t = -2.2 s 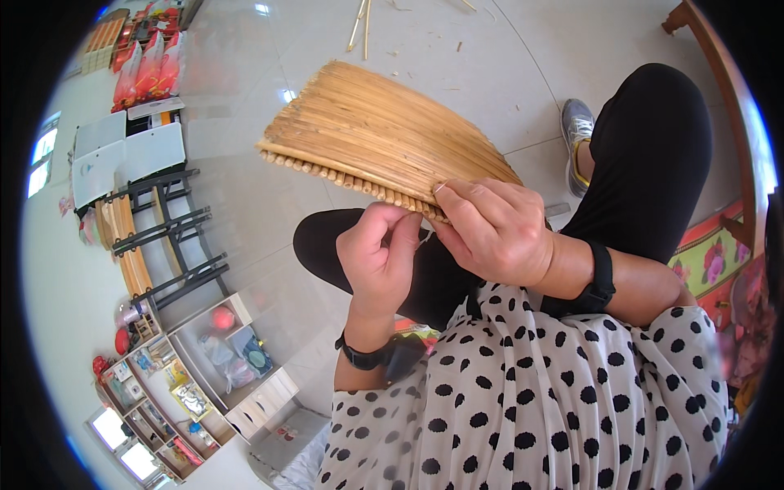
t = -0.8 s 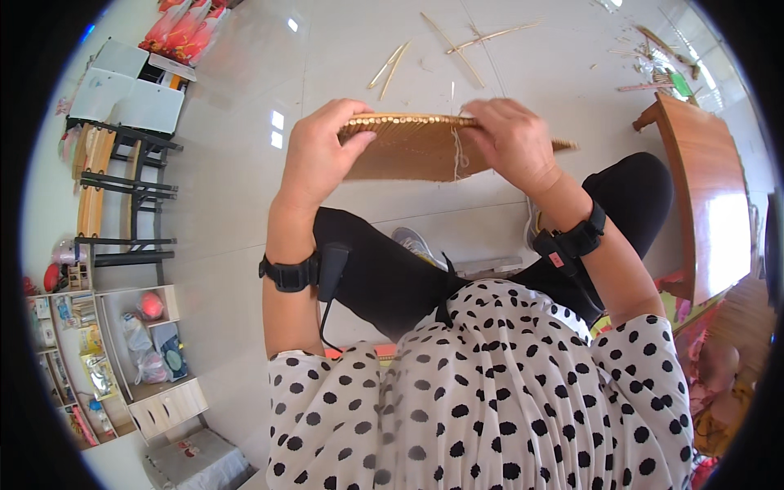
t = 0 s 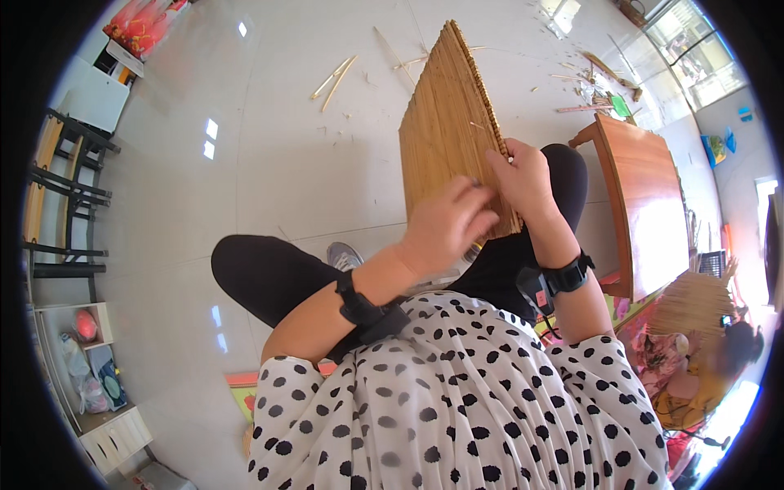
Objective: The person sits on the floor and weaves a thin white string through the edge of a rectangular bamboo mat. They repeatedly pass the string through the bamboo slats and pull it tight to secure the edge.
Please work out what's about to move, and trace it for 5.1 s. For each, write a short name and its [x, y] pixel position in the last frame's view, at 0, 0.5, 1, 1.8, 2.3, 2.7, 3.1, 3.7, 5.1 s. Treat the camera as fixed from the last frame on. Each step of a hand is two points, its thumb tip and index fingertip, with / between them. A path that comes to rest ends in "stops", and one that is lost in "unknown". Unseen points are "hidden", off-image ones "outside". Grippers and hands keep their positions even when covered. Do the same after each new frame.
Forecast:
rectangular bamboo mat: [451, 141] [423, 152] [425, 160] [432, 187] [418, 166] [417, 168] [414, 163] [412, 158] [423, 162]
thin white string with needle: [480, 127] [482, 158] [462, 158] [428, 174] [455, 194] [455, 217] [453, 185] [453, 185] [456, 178]
left hand: [488, 217]/[488, 191] [473, 159]/[473, 154] [455, 149]/[453, 156] [395, 171]/[393, 160] [442, 211]/[441, 211] [452, 221]/[456, 226] [446, 191]/[444, 180] [446, 180]/[450, 188] [442, 186]/[439, 188]
right hand: [489, 153]/[498, 162] [486, 181]/[494, 184] [470, 170]/[485, 183] [466, 180]/[483, 193] [468, 189]/[483, 200] [472, 186]/[483, 194] [472, 190]/[482, 197] [468, 190]/[479, 195] [482, 188]/[485, 182]

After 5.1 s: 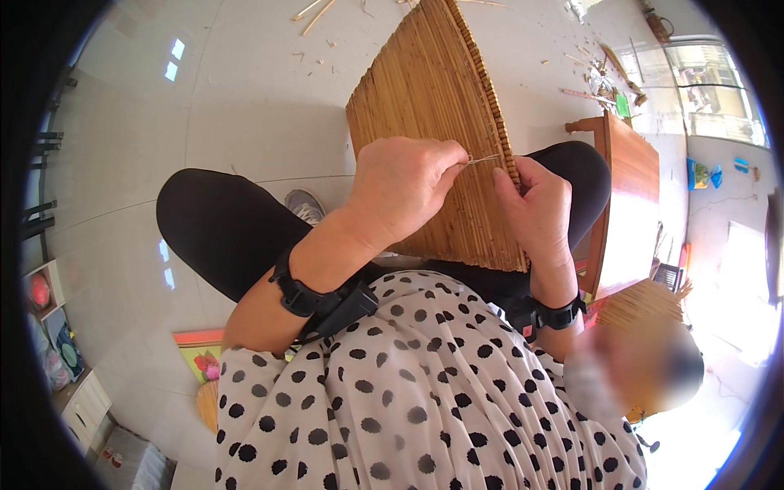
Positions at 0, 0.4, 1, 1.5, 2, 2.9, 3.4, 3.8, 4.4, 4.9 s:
rectangular bamboo mat: [431, 122] [430, 125] [428, 124] [383, 118] [364, 121] [367, 132] [361, 131] [366, 123] [377, 125] [385, 119]
thin white string with needle: [480, 159] [481, 158] [479, 162] [401, 163] [347, 192] [332, 211] [339, 214] [338, 208] [346, 213] [363, 191]
left hand: [460, 165]/[455, 166] [458, 166]/[454, 167] [439, 172]/[438, 176] [375, 169]/[381, 163] [322, 197]/[330, 191] [315, 210]/[325, 202] [329, 206]/[333, 200] [325, 194]/[326, 192] [341, 191]/[337, 188] [350, 192]/[349, 157]
right hand: [499, 173]/[501, 164] [495, 172]/[504, 177] [489, 178]/[500, 185] [423, 173]/[439, 177] [389, 219]/[392, 181] [377, 231]/[374, 189] [374, 235]/[370, 192] [374, 223]/[376, 181] [373, 230]/[376, 184] [382, 213]/[385, 177]

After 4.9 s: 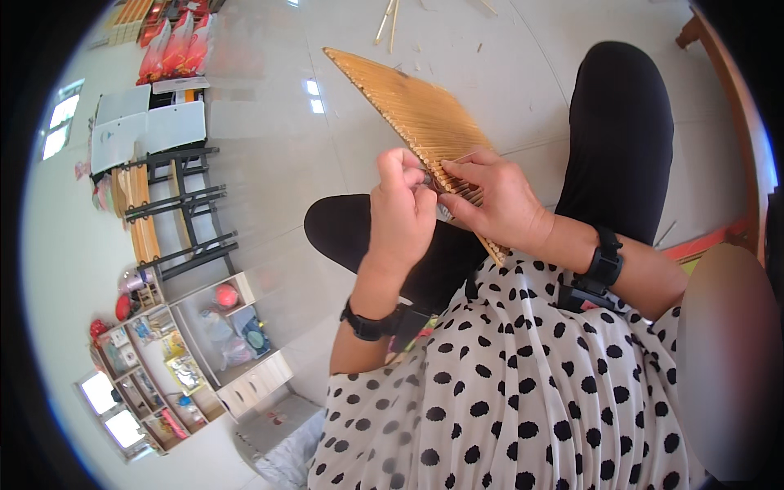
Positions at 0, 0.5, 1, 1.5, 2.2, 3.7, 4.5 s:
rectangular bamboo mat: [423, 122] [447, 139] [480, 55] [500, 79] [482, 82] [465, 90] [458, 86]
thin white string with needle: [431, 184] [454, 144] [474, 44] [534, 99] [535, 103] [502, 135] [492, 119]
left hand: [423, 187]/[407, 162] [385, 101]/[391, 106] [450, 123]/[437, 121] [525, 107]/[521, 97] [533, 108]/[527, 108] [494, 130]/[506, 139] [470, 101]/[480, 108]
right hand: [448, 198]/[447, 166] [492, 155]/[490, 127] [491, 42]/[519, 47] [557, 55]/[565, 63] [546, 89]/[559, 73] [521, 95]/[543, 85] [509, 117]/[517, 85]

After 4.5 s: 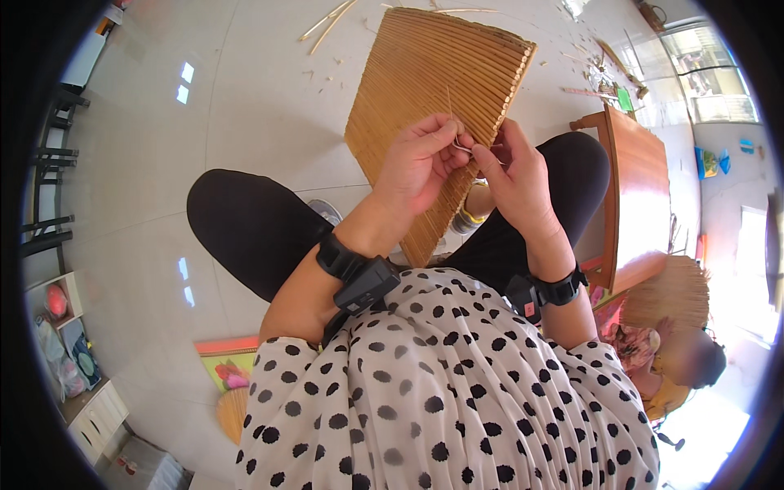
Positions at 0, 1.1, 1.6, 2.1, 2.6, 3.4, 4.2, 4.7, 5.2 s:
rectangular bamboo mat: [431, 104] [433, 105] [434, 101] [432, 102] [399, 107] [329, 98] [365, 82] [366, 78] [360, 86]
thin white string with needle: [461, 145] [474, 150] [473, 149] [470, 151] [418, 156] [328, 193] [334, 192] [346, 188] [331, 199]
left hand: [447, 121]/[452, 131] [441, 156]/[457, 147] [437, 156]/[455, 146] [434, 159]/[451, 147] [388, 158]/[403, 147] [318, 188]/[321, 179] [323, 173]/[331, 165] [336, 164]/[342, 157] [325, 173]/[322, 172]
right hand: [471, 147]/[483, 124] [479, 154]/[485, 133] [476, 153]/[484, 132] [475, 155]/[481, 131] [428, 158]/[435, 126] [346, 193]/[358, 154] [374, 174]/[392, 141] [373, 176]/[390, 140] [358, 189]/[375, 147]

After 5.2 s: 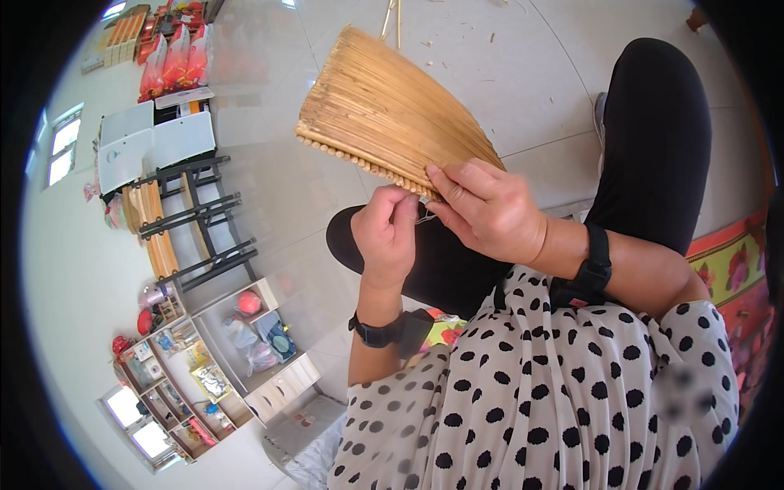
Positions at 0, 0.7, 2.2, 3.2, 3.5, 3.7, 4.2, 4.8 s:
rectangular bamboo mat: [392, 116] [395, 124] [379, 137] [515, 101] [499, 112] [495, 110] [530, 113] [516, 111]
thin white string with needle: [424, 216] [426, 224] [412, 132] [536, 129] [587, 134] [578, 135] [440, 167] [537, 123]
left hand: [411, 194]/[409, 195] [411, 203]/[408, 204] [322, 129]/[303, 115] [564, 158]/[551, 135] [579, 138]/[567, 128] [570, 135]/[560, 131] [308, 163]/[324, 151] [522, 140]/[515, 126]
right hand: [439, 205]/[431, 168] [437, 213]/[430, 176] [427, 121]/[411, 100] [594, 110]/[593, 94] [603, 158]/[600, 133] [602, 150]/[600, 131] [594, 121]/[594, 103] [584, 127]/[584, 103]

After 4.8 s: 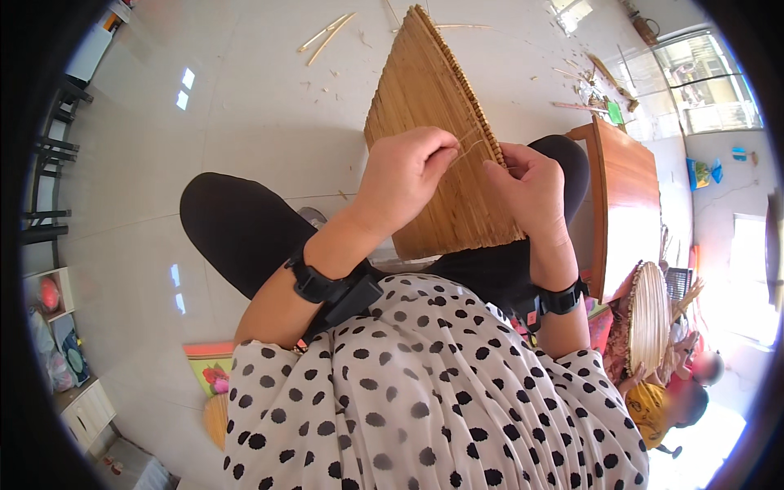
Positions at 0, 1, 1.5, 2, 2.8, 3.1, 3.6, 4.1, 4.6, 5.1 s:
rectangular bamboo mat: [435, 141] [437, 138] [438, 135] [437, 134] [435, 135] [409, 134] [395, 131] [404, 136] stops
thin white string with needle: [470, 147] [476, 147] [481, 146] [480, 145] [473, 149] [417, 161] [367, 211] [356, 216] [360, 215] [365, 217]
left hand: [452, 155]/[452, 144] [453, 155]/[454, 152] [452, 156]/[457, 153] [447, 151]/[458, 148] [440, 156]/[449, 154] [394, 167]/[400, 162] [352, 211]/[350, 208] [343, 208]/[349, 205] [352, 204]/[360, 201] [357, 204]/[363, 201]
right hand: [488, 166]/[489, 153] [498, 164]/[499, 152] [496, 166]/[497, 151] [497, 167]/[497, 153] [486, 172]/[486, 155] [440, 183]/[445, 158] [403, 227]/[409, 187] [409, 242]/[407, 193] [408, 243]/[403, 196] [406, 242]/[402, 197]

